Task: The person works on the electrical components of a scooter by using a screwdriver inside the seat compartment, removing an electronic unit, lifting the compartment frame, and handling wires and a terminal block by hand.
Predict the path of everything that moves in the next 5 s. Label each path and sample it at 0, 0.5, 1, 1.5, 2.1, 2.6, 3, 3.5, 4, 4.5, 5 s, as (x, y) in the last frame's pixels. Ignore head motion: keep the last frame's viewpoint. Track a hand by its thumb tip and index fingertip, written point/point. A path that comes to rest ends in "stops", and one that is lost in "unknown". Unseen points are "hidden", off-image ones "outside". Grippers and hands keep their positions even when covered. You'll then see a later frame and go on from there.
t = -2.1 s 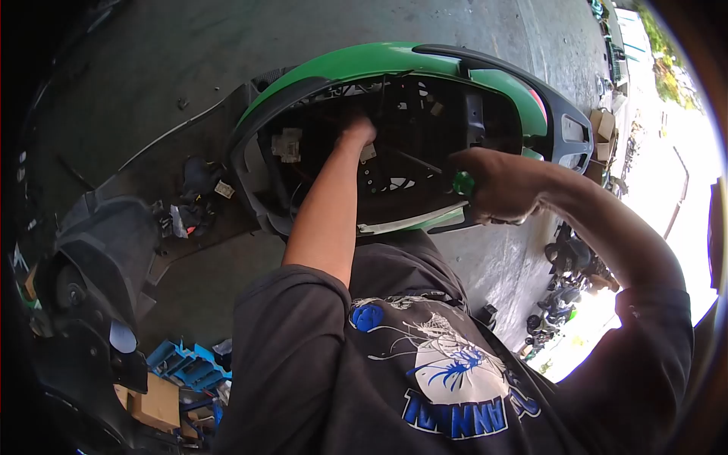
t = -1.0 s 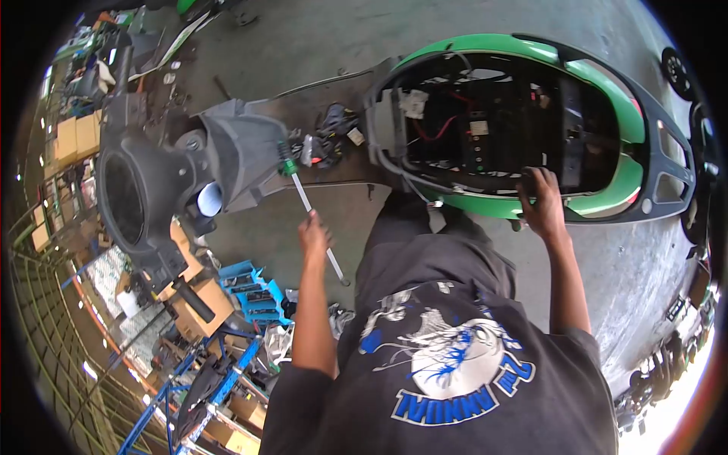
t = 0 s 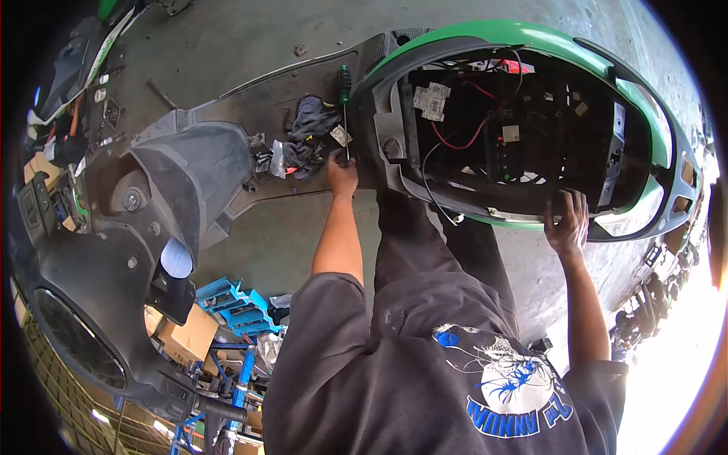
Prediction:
black electronic controller unit with label: (510, 146) (510, 146) (510, 146) (511, 146) (517, 139) (585, 154) (562, 147) (596, 149) (593, 149) (596, 138) (596, 136)
thick black cable with ring lug: (518, 59) (518, 59) (518, 59) (518, 59) (518, 59) (518, 59) (518, 59) (518, 59) (518, 59) (518, 59) (587, 53)
left hand: (354, 158)/(343, 151) (356, 170)/(335, 166) (512, 183)/(496, 159) (505, 119)/(494, 116) (492, 85)/(518, 105) (570, 143)/(572, 134) (565, 146)/(554, 128) (591, 151)/(591, 143) (551, 134)/(537, 111) (557, 140)/(562, 119) (584, 94)/(576, 79)
right hand: (552, 202)/(561, 190) (551, 203)/(562, 191) (518, 171)/(527, 151) (522, 165)/(521, 150) (560, 145)/(564, 132) (592, 163)/(591, 150) (628, 184)/(633, 171) (590, 178)/(605, 149) (575, 166)/(596, 137) (581, 142)/(600, 119) (591, 124)/(593, 108)

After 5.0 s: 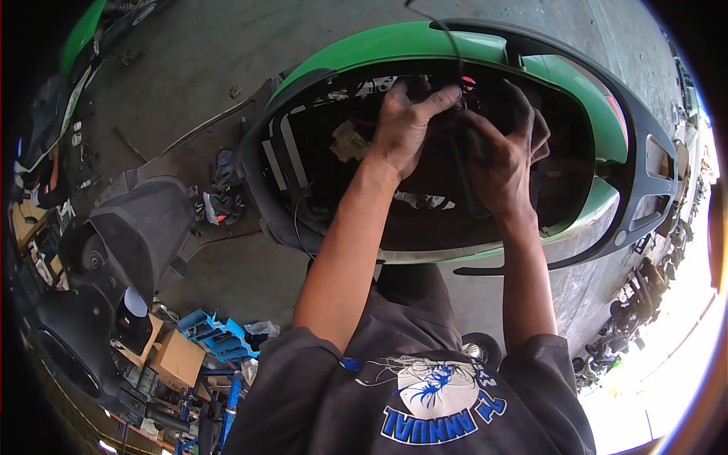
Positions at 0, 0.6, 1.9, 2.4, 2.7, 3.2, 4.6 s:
off-white circuit breaker: (349, 141) (349, 141) (349, 141) (349, 141) (349, 141) (349, 143) (382, 168)
thick black cable with ring lug: (449, 36) (414, 51) (368, 84) (388, 96) (422, 136) (407, 158) (379, 70)
left hand: (450, 96)/(441, 78) (446, 111)/(453, 97) (355, 140)/(339, 112) (371, 124)/(361, 121) (404, 185)/(401, 175) (352, 157)/(318, 139) (384, 161)/(394, 146)
right hand: (474, 131)/(470, 110) (458, 167)/(488, 127) (443, 202)/(444, 164) (442, 201)/(443, 163) (418, 191)/(401, 164) (406, 214)/(402, 191) (411, 205)/(414, 180)

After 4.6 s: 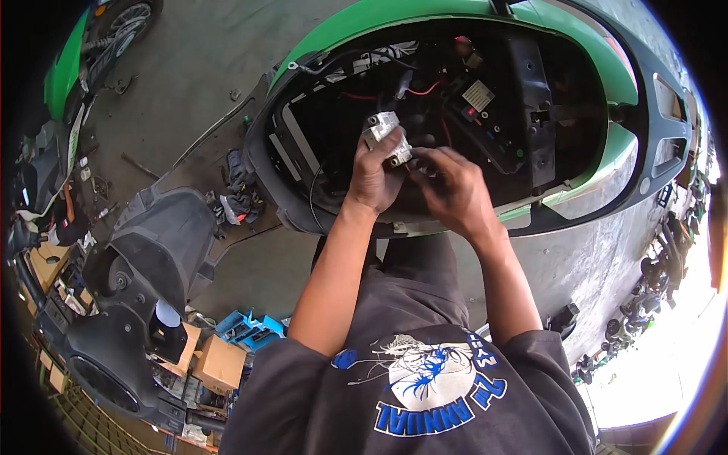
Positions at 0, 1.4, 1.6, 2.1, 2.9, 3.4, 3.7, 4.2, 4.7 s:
black electronic controller unit with label: (486, 117) (493, 94) (508, 116) stops
off-white circuit breaker: (388, 139) (446, 151) (470, 155) (478, 150) (490, 153) stops
left hand: (387, 130)/(396, 115) (451, 156)/(449, 138) (481, 161)/(475, 143) (479, 157)/(477, 133) (495, 185)/(472, 129) (499, 176)/(477, 125) (501, 179)/(474, 122) (473, 194)/(440, 132) (333, 215)/(317, 192)
right hand: (424, 172)/(423, 146) (491, 109)/(471, 85) (536, 145)/(528, 119) (497, 202)/(499, 171) (505, 163)/(500, 138) (509, 171)/(495, 137) (509, 172)/(495, 136) (517, 171)/(520, 136) (514, 189)/(515, 166)

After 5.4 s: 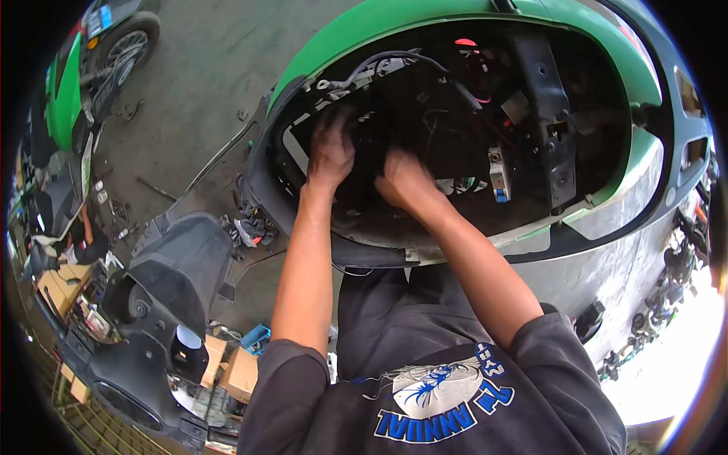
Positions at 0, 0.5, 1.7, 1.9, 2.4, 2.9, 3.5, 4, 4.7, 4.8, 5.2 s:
small terminal block: hidden hidden (281, 195) (268, 200) (265, 240) (313, 125) (341, 101) (352, 103) (354, 100) (355, 101) (361, 113)
thick black cable with ring lug: (398, 53) (398, 53) (398, 53) (398, 53) (398, 53) (398, 53) (398, 53) (398, 53) (345, 64) (345, 71) (346, 100)
left hand: (348, 124)/(354, 103) (337, 106)/(332, 94) (283, 199)/(275, 205) (270, 203)/(266, 205) (268, 245)/(262, 244) (323, 139)/(314, 137) (338, 119)/(327, 103) (342, 114)/(336, 101) (354, 111)/(336, 93) (351, 111)/(333, 93) (351, 115)/(342, 91)
right hand: (379, 174)/(387, 156) (382, 160)/(394, 138) (390, 116)/(391, 83) (389, 121)/(396, 88) (374, 110)/(383, 91) (354, 119)/(355, 117) (342, 127)/(343, 124) (348, 120)/(353, 117) (365, 106)/(348, 81) (355, 99)/(337, 87) (341, 132)/(323, 120)

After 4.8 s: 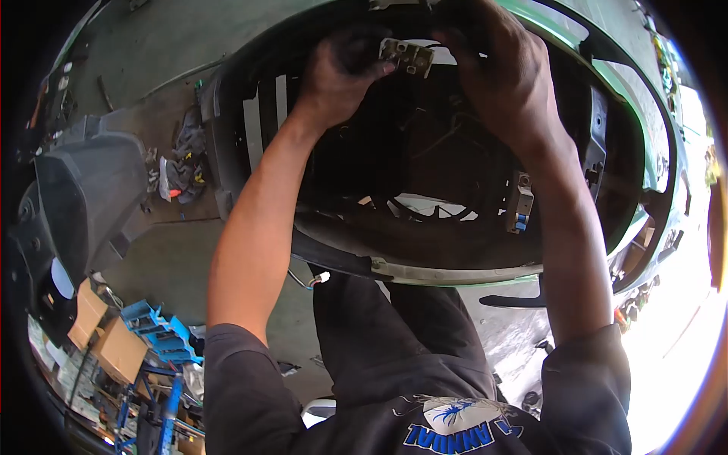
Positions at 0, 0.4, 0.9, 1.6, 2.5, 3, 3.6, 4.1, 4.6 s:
small terminal block: (406, 57) (406, 71) (400, 87) (400, 87) (434, 95) (442, 98) (418, 92) (433, 99) (432, 98)
thick black cable with ring lug: (440, 12) (420, 37) (424, 47) hidden hidden hidden hidden hidden hidden
left hand: (393, 65)/(389, 36) (394, 67)/(403, 37) (397, 75)/(394, 66) (399, 75)/(402, 55) (395, 97)/(360, 37) (218, 188)/(209, 181) (215, 177)/(209, 174) (203, 181)/(200, 181) (208, 184)/(202, 181)
right hand: (454, 32)/(447, 7) (414, 54)/(402, 28) (418, 73)/(406, 61) (423, 64)/(409, 27) (446, 75)/(442, 63) (459, 84)/(456, 67) (431, 81)/(430, 68) (453, 87)/(447, 65) (454, 80)/(448, 65)

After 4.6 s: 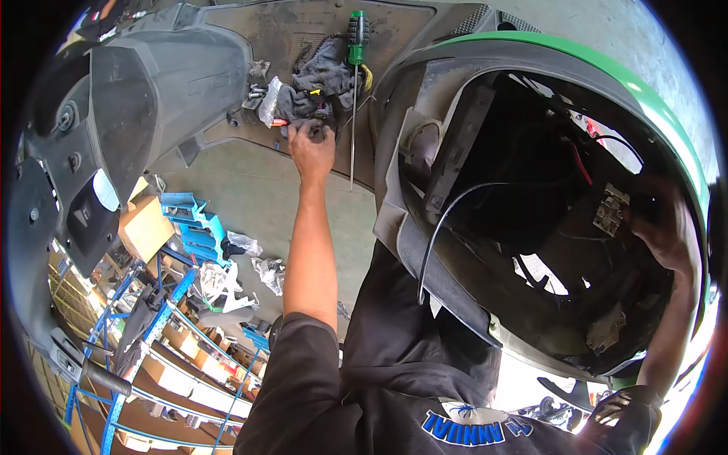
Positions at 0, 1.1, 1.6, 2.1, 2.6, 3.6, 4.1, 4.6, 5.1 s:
small terminal block: (611, 210) (613, 205) (622, 212) (619, 218) (610, 203) (612, 193) (611, 192) (617, 202) (612, 194)
left hand: (326, 129)/(319, 122) (315, 153)/(305, 158) (599, 197)/(599, 175) (607, 203)/(628, 182) (616, 199)/(634, 161) (611, 176)/(621, 165) (604, 172)/(612, 164) (611, 182)/(623, 169) (606, 175)/(616, 160)
right hand: (636, 216)/(637, 193) (625, 204)/(629, 174) (643, 225)/(644, 180) (629, 232)/(642, 215) (630, 204)/(625, 189) (641, 183)/(624, 164) (639, 193)/(628, 183) (645, 198)/(639, 203) (634, 186)/(636, 183)

